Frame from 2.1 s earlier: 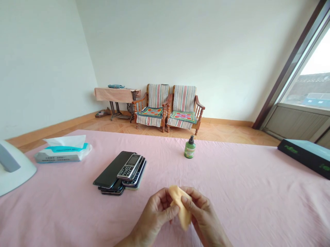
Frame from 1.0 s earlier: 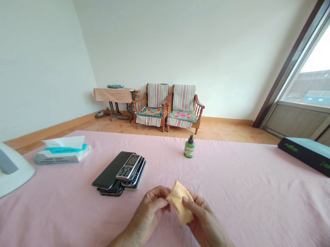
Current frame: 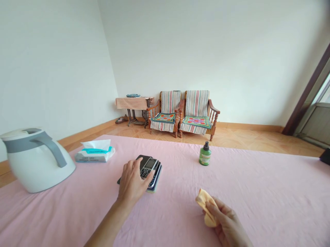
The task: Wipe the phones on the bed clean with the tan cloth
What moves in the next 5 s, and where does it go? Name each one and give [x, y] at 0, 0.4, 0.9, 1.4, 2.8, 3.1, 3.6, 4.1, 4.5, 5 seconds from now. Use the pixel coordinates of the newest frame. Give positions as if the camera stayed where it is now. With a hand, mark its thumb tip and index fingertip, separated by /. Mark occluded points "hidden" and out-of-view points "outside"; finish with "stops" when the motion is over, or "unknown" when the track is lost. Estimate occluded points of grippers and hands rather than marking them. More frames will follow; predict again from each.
tan cloth: [207, 207] [206, 207] [217, 196] [216, 197] [197, 199] [197, 200] [198, 206] [194, 196] [194, 200] [195, 202]
silver and black keypad phone: [147, 168] [147, 167] [185, 201] [193, 215] [198, 215] [198, 215] [199, 216] [198, 215] stops
left hand: [150, 171]/[144, 160] [148, 171]/[145, 163] [184, 208]/[182, 187] [194, 246]/[192, 196] [195, 242]/[201, 219] [199, 243]/[203, 220] [200, 243]/[204, 220] [199, 244]/[203, 221] [198, 242]/[204, 221] [197, 240]/[204, 220]
right hand: [208, 202]/[202, 203] [206, 202]/[201, 206] [218, 193]/[212, 193] [217, 192]/[211, 193] [204, 200]/[196, 202] [203, 201]/[196, 207] [203, 202]/[196, 209] [201, 195]/[194, 200] [199, 207]/[193, 212] [201, 210]/[192, 215]

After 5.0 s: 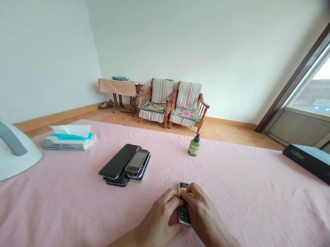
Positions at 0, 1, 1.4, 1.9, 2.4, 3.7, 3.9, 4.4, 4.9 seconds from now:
tan cloth: [183, 191] [186, 186] [186, 183] [187, 189] [188, 197] [195, 200] [195, 204] [184, 203] [194, 204]
left hand: [183, 227]/[192, 208] [185, 229]/[190, 209] [186, 229]/[190, 209] [185, 230]/[190, 209] [185, 228]/[192, 211] [186, 225]/[187, 192] [188, 226]/[188, 195] [188, 225]/[189, 199] [186, 227]/[186, 196]
right hand: [188, 198]/[180, 203] [191, 191]/[183, 195] [189, 190]/[183, 194] [187, 190]/[181, 194] [196, 200]/[186, 203] [198, 202]/[186, 202] [196, 204]/[185, 208] [195, 206]/[185, 211] [196, 207]/[187, 211]

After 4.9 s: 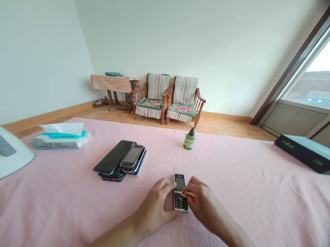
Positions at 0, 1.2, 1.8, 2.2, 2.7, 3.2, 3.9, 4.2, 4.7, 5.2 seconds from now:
tan cloth: [187, 194] [185, 195] [189, 195] [186, 198] [184, 198] [183, 198] [183, 201] [180, 197] [184, 205] [188, 203]
left hand: [179, 215]/[180, 188] [180, 215]/[180, 187] [183, 217]/[181, 189] [182, 218]/[181, 191] [181, 218]/[180, 195] [180, 218]/[180, 195] [181, 219]/[180, 194] [178, 218]/[179, 193] [178, 219]/[179, 191] [177, 219]/[180, 190]
right hand: [189, 197]/[180, 202] [190, 197]/[181, 202] [190, 197]/[182, 203] [190, 198]/[181, 205] [189, 200]/[179, 206] [190, 201]/[179, 208] [190, 202]/[180, 209] [188, 200]/[178, 208] [191, 204]/[181, 213] [193, 205]/[183, 212]

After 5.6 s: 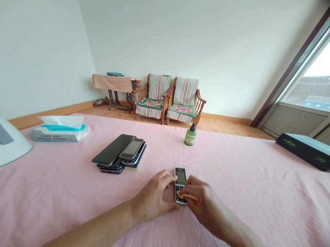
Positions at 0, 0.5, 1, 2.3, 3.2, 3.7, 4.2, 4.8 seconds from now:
tan cloth: [186, 196] [189, 196] [188, 197] [191, 190] [190, 190] [189, 189] [195, 197] [181, 197]
left hand: [179, 212]/[181, 184] [179, 211]/[181, 185] [179, 212]/[180, 185] [178, 206]/[181, 184] [178, 205]/[180, 184] [178, 206]/[181, 186] [178, 208]/[180, 182] [180, 210]/[180, 184]
right hand: [195, 199]/[185, 207] [194, 199]/[184, 207] [191, 199]/[179, 206] [194, 192]/[183, 194] [193, 193]/[183, 198] [191, 191]/[181, 196] [199, 197]/[189, 204] [189, 198]/[180, 205]

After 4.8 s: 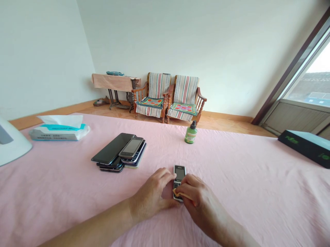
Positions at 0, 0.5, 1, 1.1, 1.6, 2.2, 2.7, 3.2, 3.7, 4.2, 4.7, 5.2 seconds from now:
tan cloth: [181, 195] [190, 195] [189, 198] [185, 197] [191, 199] [184, 200] [195, 196] [190, 194] [193, 193] [195, 188] [195, 193] [199, 175]
left hand: [180, 207]/[181, 182] [180, 208]/[181, 181] [180, 209]/[181, 181] [181, 208]/[181, 181] [179, 207]/[180, 180] [179, 207]/[180, 180] [178, 208]/[180, 180] [178, 208]/[180, 179] [178, 208]/[180, 180] [175, 206]/[181, 178] [175, 203]/[176, 192] [166, 191]/[163, 197]
right hand: [189, 196]/[180, 203] [192, 198]/[185, 207] [195, 199]/[185, 207] [193, 199]/[183, 207] [195, 200]/[185, 209] [192, 199]/[183, 209] [198, 199]/[188, 205] [196, 196]/[187, 201] [196, 193]/[187, 197] [192, 192]/[188, 195] [189, 184]/[189, 188] [192, 171]/[190, 174]

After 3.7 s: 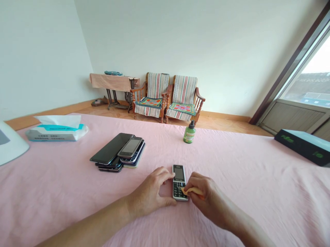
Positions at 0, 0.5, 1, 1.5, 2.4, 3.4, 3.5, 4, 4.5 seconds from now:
tan cloth: [191, 191] [193, 186] [193, 191] [197, 173] [186, 179] [180, 189] [172, 192] [195, 174] [191, 175]
silver and black keypad phone: [179, 183] [179, 182] [175, 182] [172, 179] [173, 182] [174, 181] [175, 180] [173, 180] [169, 180]
left hand: [176, 206]/[179, 178] [174, 204]/[179, 177] [173, 201]/[174, 190] [164, 190]/[161, 196] [166, 194]/[164, 199] [167, 193]/[164, 198] [166, 193]/[164, 197] [164, 190]/[169, 188] [163, 183]/[167, 185]
right hand: [194, 191]/[185, 195] [190, 190]/[186, 193] [187, 182]/[186, 186] [190, 169]/[188, 173] [185, 181]/[175, 179] [180, 187]/[171, 186] [177, 191]/[166, 190] [191, 171]/[186, 172] [188, 172]/[182, 174]

